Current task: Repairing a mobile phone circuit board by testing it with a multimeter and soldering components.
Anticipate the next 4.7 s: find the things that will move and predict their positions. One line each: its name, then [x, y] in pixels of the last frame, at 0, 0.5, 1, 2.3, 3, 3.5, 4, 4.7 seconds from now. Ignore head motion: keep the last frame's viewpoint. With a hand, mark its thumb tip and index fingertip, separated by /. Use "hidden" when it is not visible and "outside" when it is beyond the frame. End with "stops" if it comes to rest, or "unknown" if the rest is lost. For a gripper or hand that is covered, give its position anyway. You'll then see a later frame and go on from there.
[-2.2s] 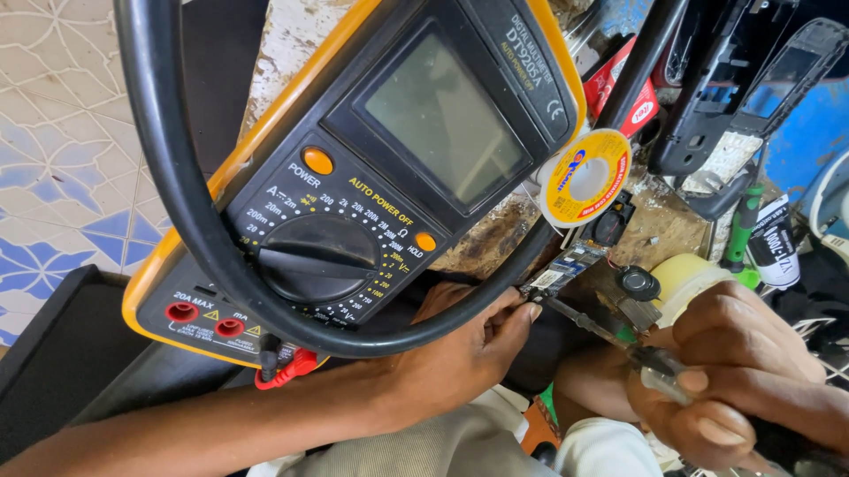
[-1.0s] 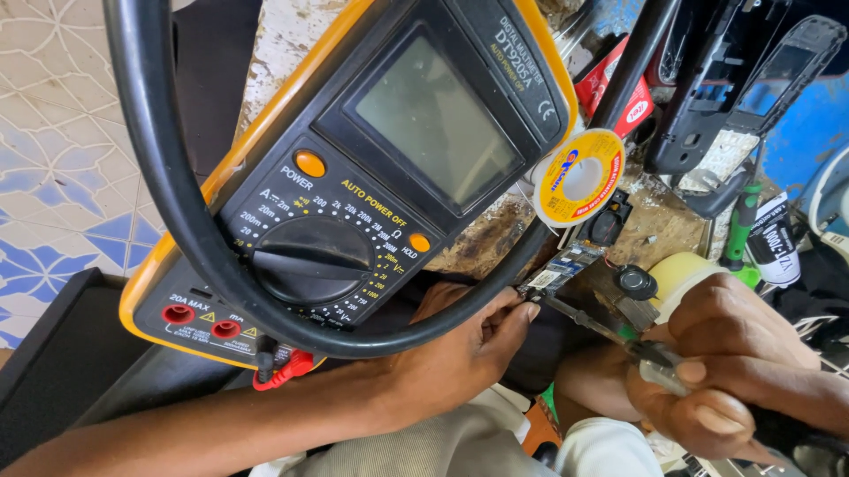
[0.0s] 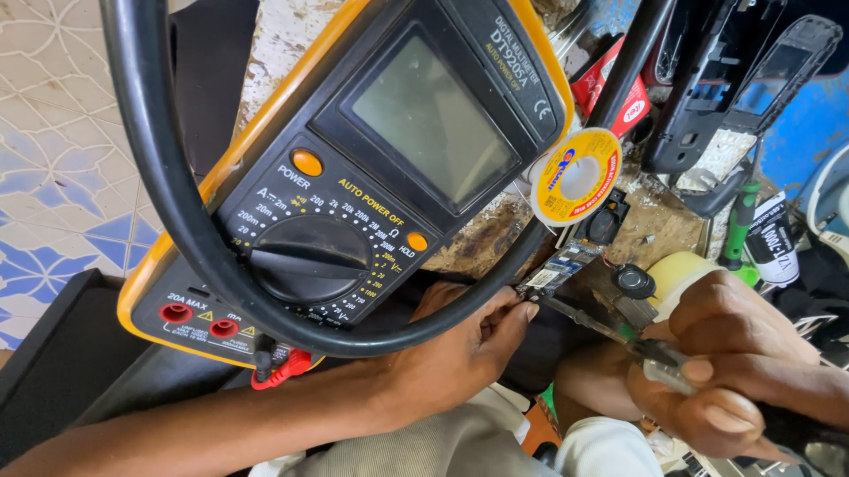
right hand: [722, 403]/[682, 367] [720, 388]/[685, 362] [717, 431]/[682, 377] [717, 379]/[685, 362] [714, 390]/[679, 361] [715, 397]/[675, 363] [722, 392]/[678, 359] [706, 404]/[682, 367]

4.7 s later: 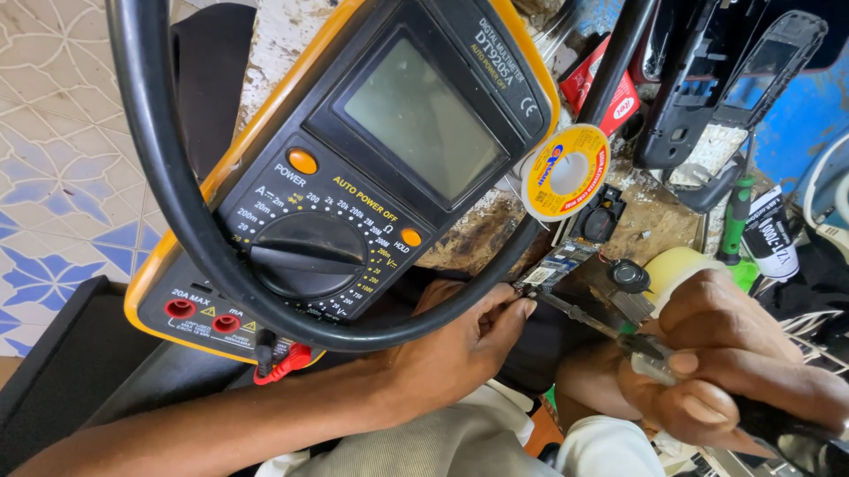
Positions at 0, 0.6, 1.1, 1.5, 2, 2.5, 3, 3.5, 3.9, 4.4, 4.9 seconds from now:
soldering iron: [643, 347] [646, 346] [648, 335] [645, 334] [645, 336] [640, 334] [676, 355] [696, 390] [702, 386] [697, 394] [653, 399]
left hand: [527, 305]/[486, 338] [528, 306]/[489, 338] [528, 307]/[488, 339] [527, 306]/[487, 337] [527, 306]/[486, 335] [527, 307]/[486, 337] [527, 308]/[496, 333] [537, 310]/[508, 338] [541, 310]/[498, 341] [540, 313]/[504, 342] [542, 311]/[506, 342]
right hand: [699, 398]/[677, 363] [716, 403]/[666, 369] [715, 389]/[684, 352] [748, 400]/[685, 358] [738, 392]/[707, 354] [714, 384]/[678, 359] [797, 415]/[741, 376] [783, 452]/[759, 405] [788, 426]/[733, 396] [739, 418]/[684, 398] [708, 420]/[699, 410]

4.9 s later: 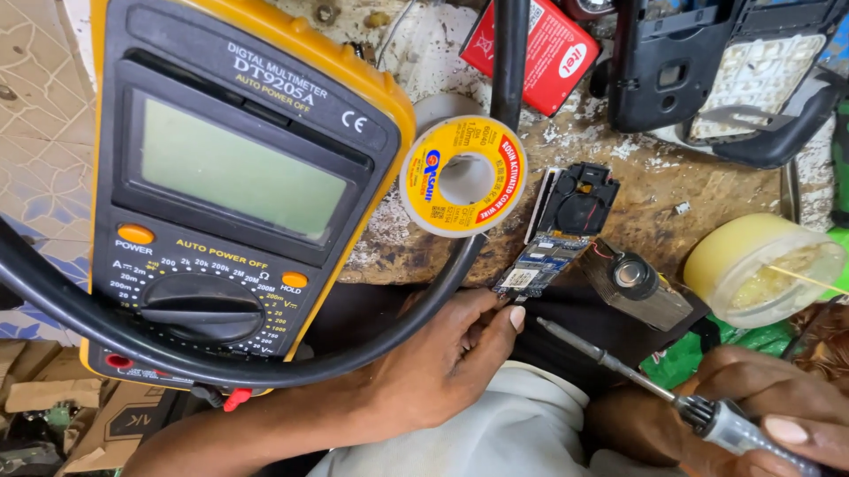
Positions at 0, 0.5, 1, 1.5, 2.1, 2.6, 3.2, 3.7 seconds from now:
soldering iron: [696, 412] [692, 407] [716, 411] [737, 381] [691, 375] [664, 376] [653, 370] [582, 396]
left hand: [518, 317]/[479, 352] [513, 318]/[475, 347] [512, 316]/[476, 346] [504, 318]/[476, 346] stops
right hand: [767, 449]/[769, 430] [783, 463]/[745, 439] outside/[796, 451] [835, 458]/[831, 445] [781, 448]/[830, 451] [734, 452]/[795, 468] [707, 445]/[767, 465] outside

